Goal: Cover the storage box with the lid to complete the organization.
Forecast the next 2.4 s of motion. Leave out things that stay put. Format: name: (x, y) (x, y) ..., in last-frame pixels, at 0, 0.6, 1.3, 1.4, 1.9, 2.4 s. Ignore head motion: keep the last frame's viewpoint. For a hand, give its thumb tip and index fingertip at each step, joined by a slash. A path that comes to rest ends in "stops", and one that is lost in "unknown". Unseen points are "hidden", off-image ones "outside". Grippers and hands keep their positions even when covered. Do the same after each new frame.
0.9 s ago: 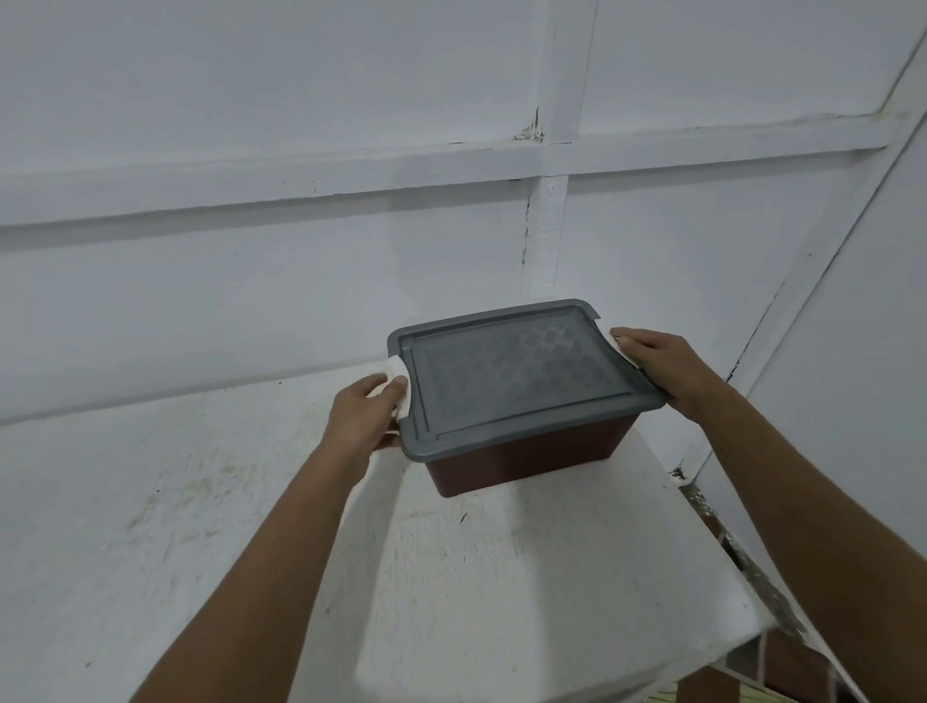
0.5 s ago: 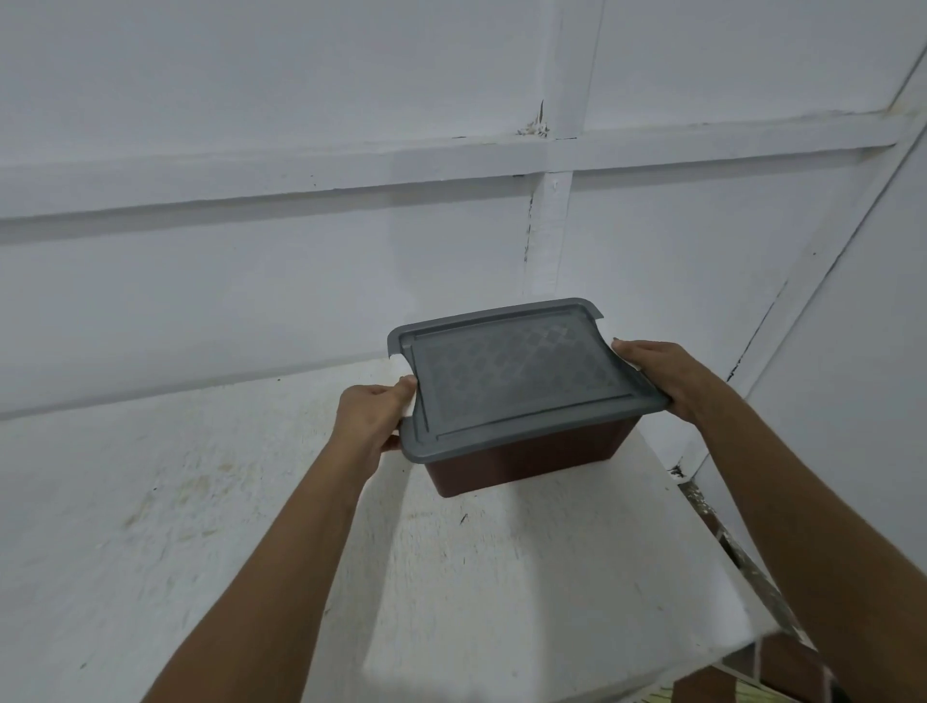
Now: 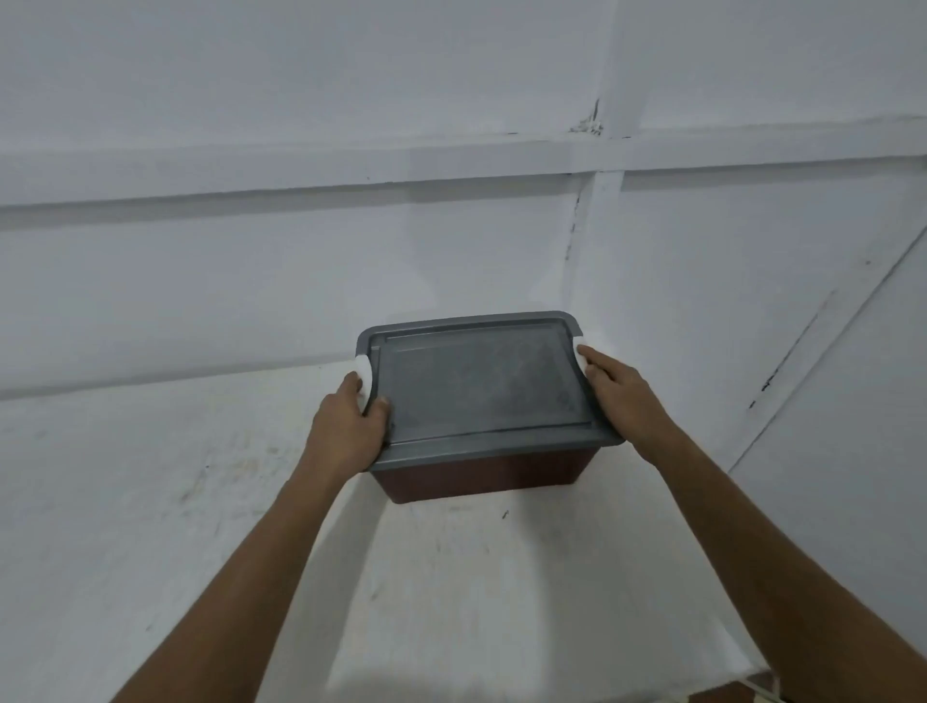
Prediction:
maroon storage box with gray lid: (479, 404) (141, 454) (138, 391) (146, 376) (174, 346) (182, 343)
left hand: (382, 392)/(358, 378) (0, 454)/outside (67, 437)/(31, 405) (79, 416)/(47, 384) (110, 378)/(77, 345) (118, 374)/(84, 352)
right hand: (592, 360)/(579, 342) (283, 397)/(291, 381) (193, 423)/(262, 370) (198, 408)/(260, 367) (225, 373)/(284, 338) (234, 367)/(305, 315)

